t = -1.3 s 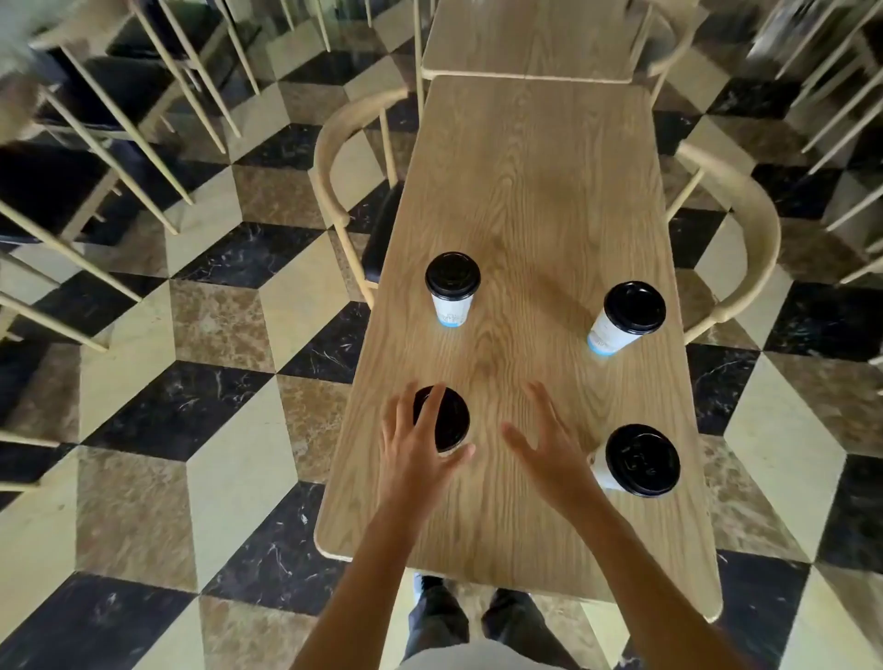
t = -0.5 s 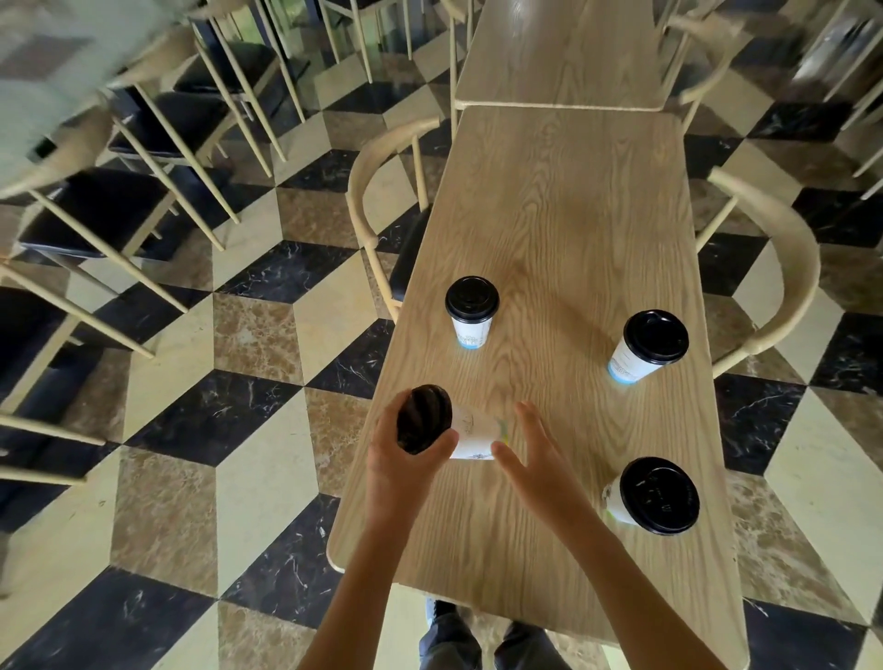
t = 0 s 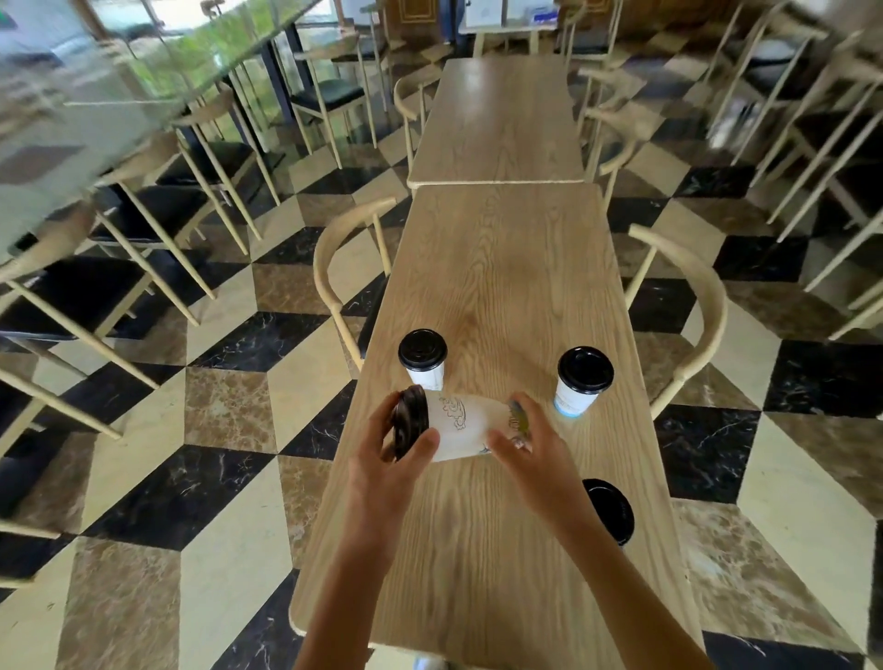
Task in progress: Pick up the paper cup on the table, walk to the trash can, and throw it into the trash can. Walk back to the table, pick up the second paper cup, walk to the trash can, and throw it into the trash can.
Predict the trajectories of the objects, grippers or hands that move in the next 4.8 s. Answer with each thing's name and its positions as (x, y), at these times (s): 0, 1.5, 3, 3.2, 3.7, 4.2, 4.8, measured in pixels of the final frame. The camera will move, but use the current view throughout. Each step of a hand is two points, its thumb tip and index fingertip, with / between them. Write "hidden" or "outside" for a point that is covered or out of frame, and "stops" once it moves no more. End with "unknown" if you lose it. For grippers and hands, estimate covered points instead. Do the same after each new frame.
white paper cup with black lid and multicolored base: (459, 426) hidden hidden hidden outside outside outside

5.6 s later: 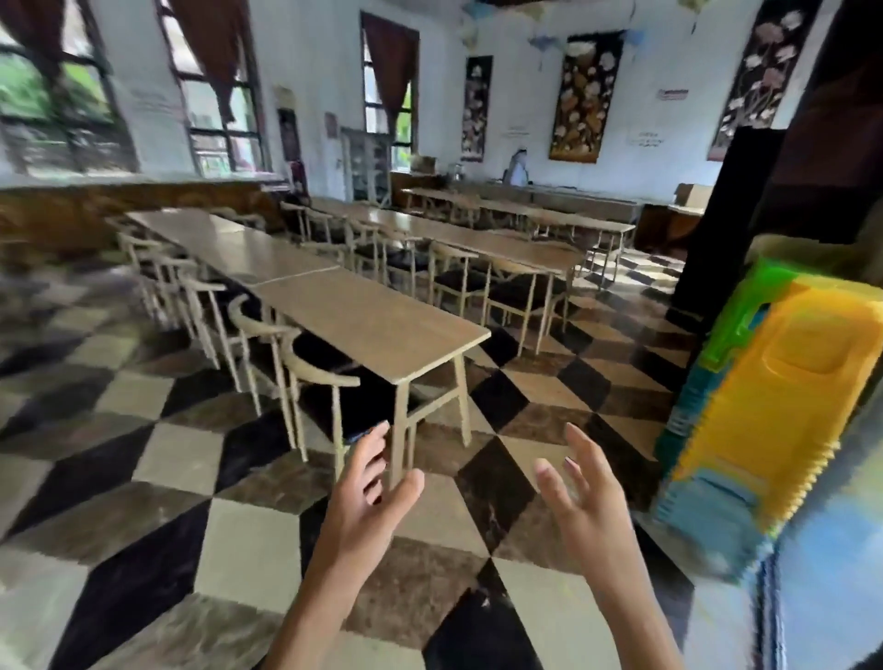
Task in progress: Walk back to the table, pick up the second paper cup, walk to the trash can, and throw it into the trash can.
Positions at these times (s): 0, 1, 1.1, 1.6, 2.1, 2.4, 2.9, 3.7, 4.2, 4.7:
right hand: (535, 462)/(565, 418) outside outside outside outside outside outside outside outside outside

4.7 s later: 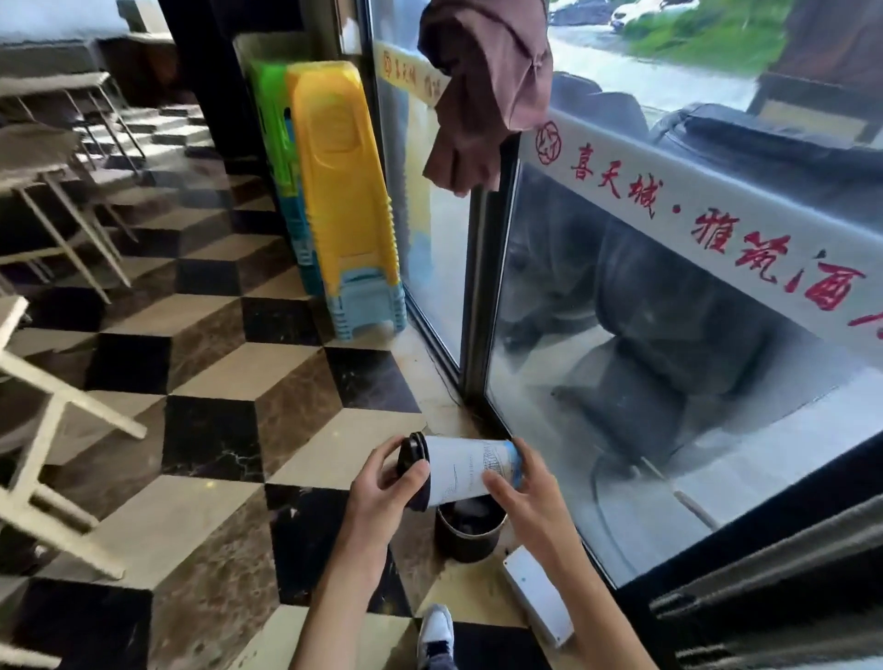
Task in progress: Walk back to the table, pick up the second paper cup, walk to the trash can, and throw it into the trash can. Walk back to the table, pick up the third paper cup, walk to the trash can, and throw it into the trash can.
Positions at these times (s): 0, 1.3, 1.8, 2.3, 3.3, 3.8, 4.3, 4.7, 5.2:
white paper cup with black lid and blue base: (459, 470) (469, 506) (481, 504) (481, 504) hidden hidden hidden hidden hidden
left hand: (432, 468)/(414, 436) (457, 489)/(451, 485) (452, 428)/(440, 417) (476, 261)/(440, 239) unknown
right hand: (485, 473)/(509, 437) (484, 502)/(498, 498) (485, 423)/(497, 414) (515, 259)/(530, 236) outside unknown

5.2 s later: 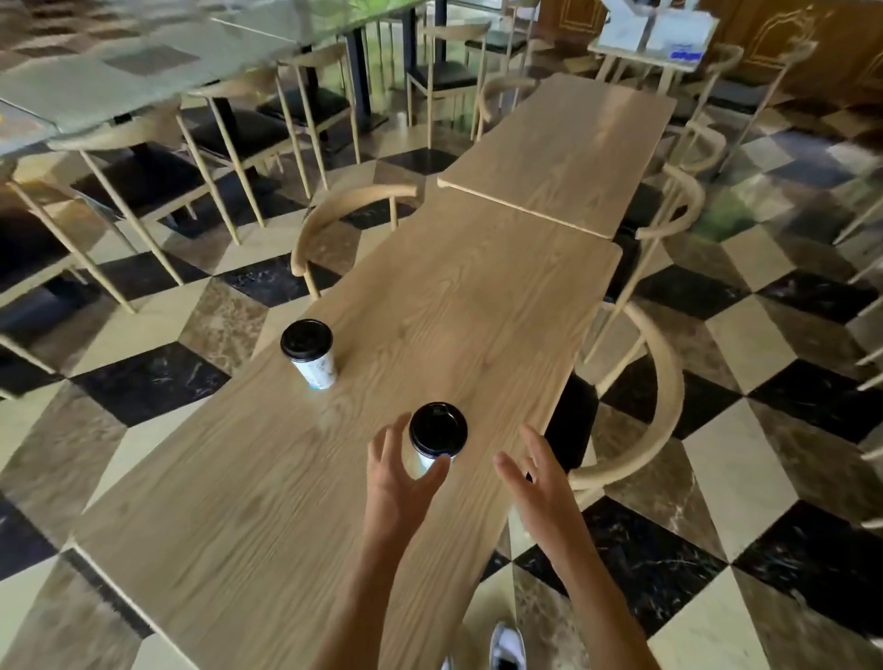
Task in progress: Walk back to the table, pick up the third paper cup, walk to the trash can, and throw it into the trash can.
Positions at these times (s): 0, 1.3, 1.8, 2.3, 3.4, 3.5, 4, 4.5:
white paper cup with black lid and ink drawing: (437, 437) (496, 429) outside hidden hidden hidden hidden outside
left hand: (447, 460)/(413, 415) (474, 420)/(460, 387) outside unknown
right hand: (495, 453)/(519, 417) (534, 432)/(563, 401) outside unknown

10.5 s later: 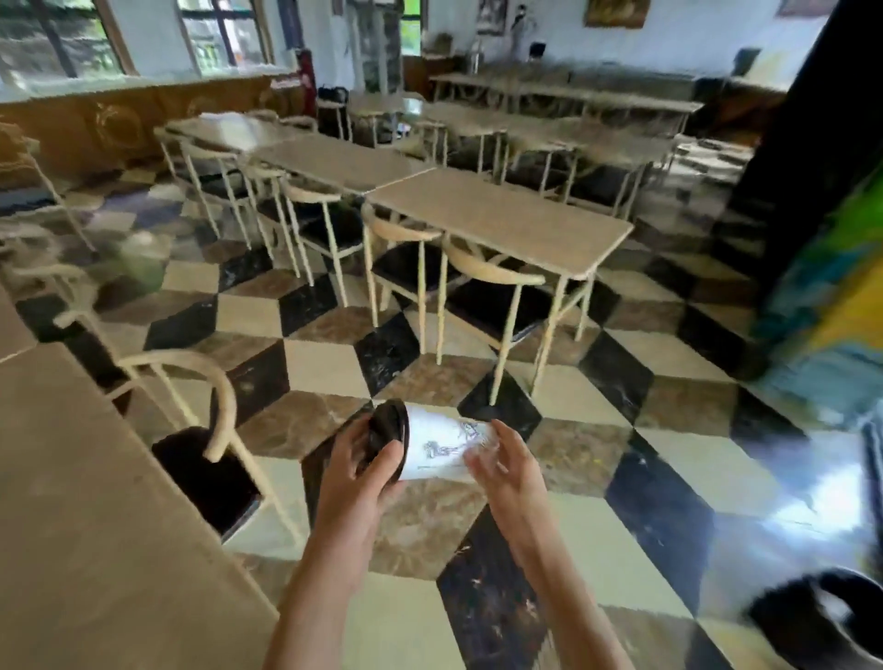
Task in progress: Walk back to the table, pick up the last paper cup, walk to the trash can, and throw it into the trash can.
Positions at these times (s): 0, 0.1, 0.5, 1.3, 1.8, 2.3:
white paper cup with black lid and ink drawing: (432, 443) (515, 441) (840, 481) outside outside (854, 616)
left hand: (403, 451)/(382, 415) (499, 444)/(477, 408) (863, 458)/(824, 414) outside outside (864, 580)/(861, 579)
right hand: (466, 449)/(487, 419) (556, 452)/(575, 422) outside outside outside outside

